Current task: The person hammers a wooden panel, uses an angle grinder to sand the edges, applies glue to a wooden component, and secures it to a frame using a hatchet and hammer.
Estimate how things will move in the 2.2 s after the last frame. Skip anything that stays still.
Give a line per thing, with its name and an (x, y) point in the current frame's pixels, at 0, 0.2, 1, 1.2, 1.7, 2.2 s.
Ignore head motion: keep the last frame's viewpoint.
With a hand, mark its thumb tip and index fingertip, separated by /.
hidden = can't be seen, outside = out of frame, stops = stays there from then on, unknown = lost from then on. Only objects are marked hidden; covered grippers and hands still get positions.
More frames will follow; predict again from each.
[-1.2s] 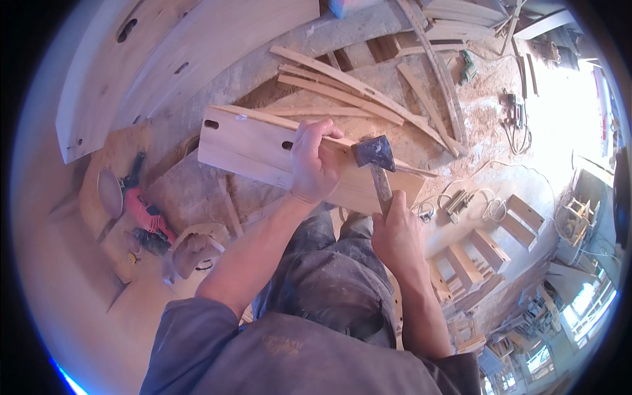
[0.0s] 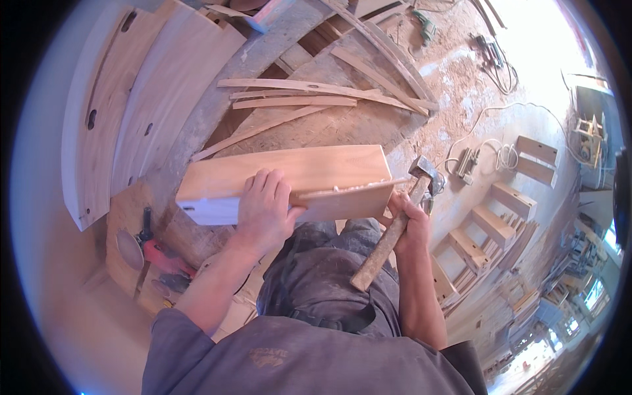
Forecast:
wooden panel assembly with slots: (291, 185) (292, 190) (303, 159) (299, 156) (295, 148) (280, 137)
wooden-handled hatchet: (403, 212) (400, 218) (419, 200) (408, 190) (421, 178) (434, 165)
left hand: (295, 215)/(289, 177) (284, 219)/(290, 173) (295, 196)/(294, 143) (291, 194)/(289, 139) (285, 175)/(287, 121) (334, 125)/(313, 80)
right hand: (401, 198)/(399, 193) (399, 203)/(393, 192) (403, 205)/(409, 203) (396, 202)/(403, 195) (407, 194)/(417, 187) (423, 186)/(436, 159)

